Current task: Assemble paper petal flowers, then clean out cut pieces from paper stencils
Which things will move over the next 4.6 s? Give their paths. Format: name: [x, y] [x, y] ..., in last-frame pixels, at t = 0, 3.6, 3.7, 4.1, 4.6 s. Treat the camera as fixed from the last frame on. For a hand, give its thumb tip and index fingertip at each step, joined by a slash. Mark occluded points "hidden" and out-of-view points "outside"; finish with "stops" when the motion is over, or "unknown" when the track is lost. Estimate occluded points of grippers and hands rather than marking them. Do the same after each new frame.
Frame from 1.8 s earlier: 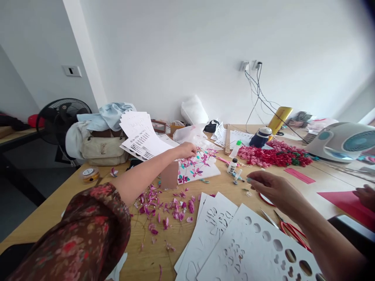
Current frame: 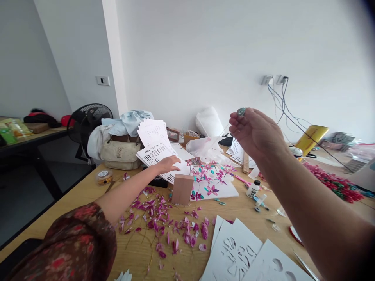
white stencil sheets with narrow slits: [158, 158] [128, 171] [129, 173] [132, 177] [133, 172]
left hand: [180, 168]/[178, 163] [125, 172]/[124, 167] [129, 173]/[125, 167] [136, 180]/[131, 171] [81, 175]/[93, 174]

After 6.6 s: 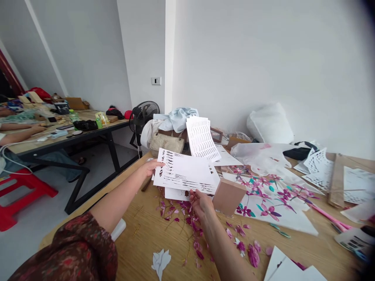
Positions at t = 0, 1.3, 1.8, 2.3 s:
white stencil sheets with narrow slits: [186, 172] [175, 145] [172, 148] [212, 134]
left hand: [168, 166]/[169, 163] [161, 117]/[164, 115] [155, 103]/[159, 110] [210, 156]/[213, 143]
right hand: [195, 188]/[197, 188] [205, 185]/[207, 185] [199, 194]/[198, 184] [214, 173]/[218, 169]

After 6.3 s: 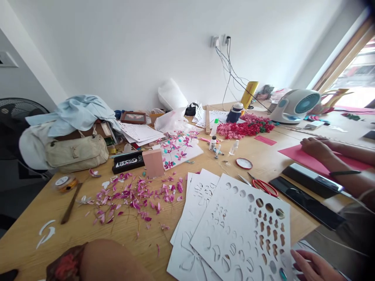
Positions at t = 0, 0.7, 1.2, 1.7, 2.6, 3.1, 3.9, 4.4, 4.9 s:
white stencil sheet with oval cutouts: [245, 230] [247, 225] [214, 194] [146, 135] [141, 136] [144, 135] [139, 134] [142, 137] [152, 152]
white stencil sheet with flower cutouts: [199, 215] [199, 215] [199, 215] [217, 236] [225, 239] [224, 239] [223, 241] [229, 237] [251, 201]

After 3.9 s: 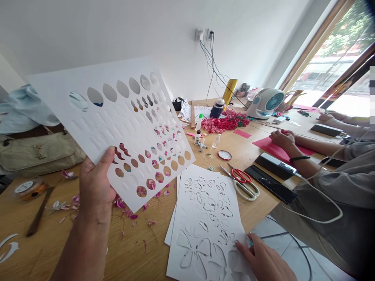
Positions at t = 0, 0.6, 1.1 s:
white stencil sheet with oval cutouts: [120, 129] [123, 132] [136, 148]
white stencil sheet with flower cutouts: [206, 225] [211, 221] [229, 188]
left hand: [114, 148]/[106, 138] [112, 149]/[103, 139] [117, 148]/[117, 144]
right hand: [241, 239]/[244, 243] [244, 236]/[239, 222] [270, 206]/[264, 189]

